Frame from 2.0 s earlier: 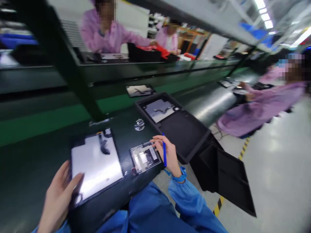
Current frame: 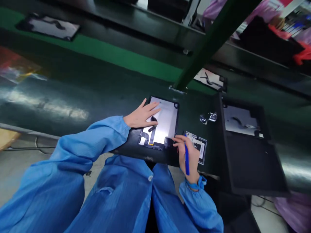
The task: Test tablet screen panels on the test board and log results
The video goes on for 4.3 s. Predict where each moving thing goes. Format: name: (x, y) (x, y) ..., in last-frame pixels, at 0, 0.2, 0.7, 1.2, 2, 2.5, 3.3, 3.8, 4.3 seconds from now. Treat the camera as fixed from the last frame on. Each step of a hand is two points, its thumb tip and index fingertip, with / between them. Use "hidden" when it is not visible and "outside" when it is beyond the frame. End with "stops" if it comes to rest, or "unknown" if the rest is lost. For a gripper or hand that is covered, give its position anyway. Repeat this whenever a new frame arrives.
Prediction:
tablet screen panel: (159, 124) (159, 122) (159, 121) (160, 123) (162, 128) (164, 126) (161, 126) (168, 124) (162, 122)
blue marker: (187, 157) (176, 146) (174, 148) (183, 146) (196, 141) (199, 137) (193, 141) (203, 154) (202, 153)
left hand: (157, 124)/(161, 110) (155, 126)/(161, 116) (149, 120)/(158, 121) (153, 119)/(159, 119) (170, 127)/(168, 124) (171, 140)/(167, 140) (163, 115)/(160, 115) (184, 142)/(183, 138) (180, 140)/(180, 137)
right hand: (178, 142)/(175, 135) (162, 133)/(163, 135) (158, 135)/(164, 144) (175, 128)/(172, 128) (184, 128)/(184, 121) (185, 127)/(186, 125) (185, 124)/(182, 121) (186, 138)/(189, 129) (195, 140)/(197, 135)

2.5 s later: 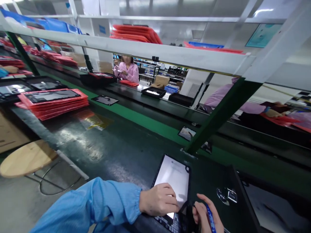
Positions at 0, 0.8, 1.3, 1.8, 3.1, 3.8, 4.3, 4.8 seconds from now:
tablet screen panel: (171, 191) (168, 189) (175, 188) (170, 184) (168, 184) (171, 189) (216, 216) (169, 178)
blue marker: (211, 219) (204, 222) outside outside outside (192, 232) outside outside
clear protective film: hidden hidden hidden hidden hidden hidden (216, 216) (169, 178)
left hand: (178, 214)/(174, 212) (171, 177)/(169, 176) (191, 218)/(191, 213) (190, 217)/(190, 213) (189, 219)/(187, 220) (152, 174)/(153, 177) (189, 190)/(194, 196) (162, 159)/(168, 169)
right hand: (192, 198)/(195, 195) (193, 194)/(190, 189) (195, 215)/(197, 202) (208, 224)/(211, 217) (195, 224)/(200, 214) outside/(185, 195) (232, 222)/(235, 205) (222, 227)/(222, 214)

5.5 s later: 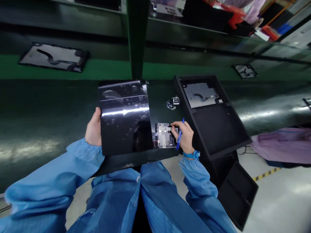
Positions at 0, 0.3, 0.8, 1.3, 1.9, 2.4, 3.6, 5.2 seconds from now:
tablet screen panel: (125, 118) (130, 117) (133, 116) (134, 116) (136, 118) (132, 118) (139, 133) (139, 134)
blue marker: (180, 135) (174, 127) (150, 125) (169, 111) (182, 118) (184, 119) (164, 94) (173, 79)
clear protective film: (125, 118) (130, 117) (133, 116) (134, 116) (135, 106) (133, 119) (107, 87) (88, 97)
left hand: (99, 109)/(115, 107) (105, 109)/(122, 106) (108, 110)/(122, 105) (107, 112)/(123, 109) (107, 115)/(124, 116) (103, 115)/(120, 115) (116, 118)/(131, 117) (119, 119)/(131, 119)
right hand: (175, 126)/(172, 125) (162, 117)/(169, 104) (138, 123)/(160, 95) (156, 102)/(162, 87) (164, 124)/(167, 126) (167, 131)/(169, 130) (152, 88)/(152, 79) (154, 65)/(152, 76)

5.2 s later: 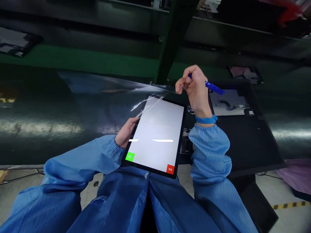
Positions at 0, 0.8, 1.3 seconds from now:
tablet screen panel: (156, 136) (153, 123) (150, 120)
blue marker: (210, 85) (158, 134) (201, 143)
clear protective film: (119, 94) (153, 124) (150, 120)
left hand: (139, 117)/(150, 119) (135, 114)/(149, 114) (131, 113)/(143, 112)
right hand: (192, 69)/(184, 79) (149, 131)/(146, 124) (196, 132)/(193, 130)

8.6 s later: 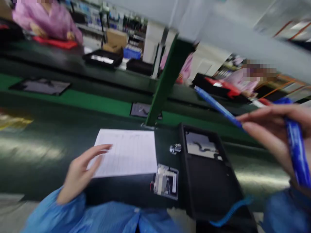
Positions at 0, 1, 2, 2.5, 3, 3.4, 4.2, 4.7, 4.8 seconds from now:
blue marker: (295, 144) (142, 188) (137, 176) (131, 157) (126, 142) (127, 139) stops
slim blue ballpoint pen: (220, 108) (139, 201) (152, 191) (161, 190) (169, 197) (152, 174) (143, 167) stops
white paper log sheet: (124, 153) (120, 151) (120, 151) (120, 151) (123, 153) (122, 148) (114, 145) stops
left hand: (105, 155)/(109, 149) (133, 212)/(130, 230) (133, 195)/(141, 191) unknown
right hand: (245, 125)/(249, 119) (139, 189)/(132, 175) (148, 182)/(148, 182) (148, 193)/(157, 182) (162, 187)/(164, 182) (139, 159)/(140, 165) (129, 159)/(134, 167) stops

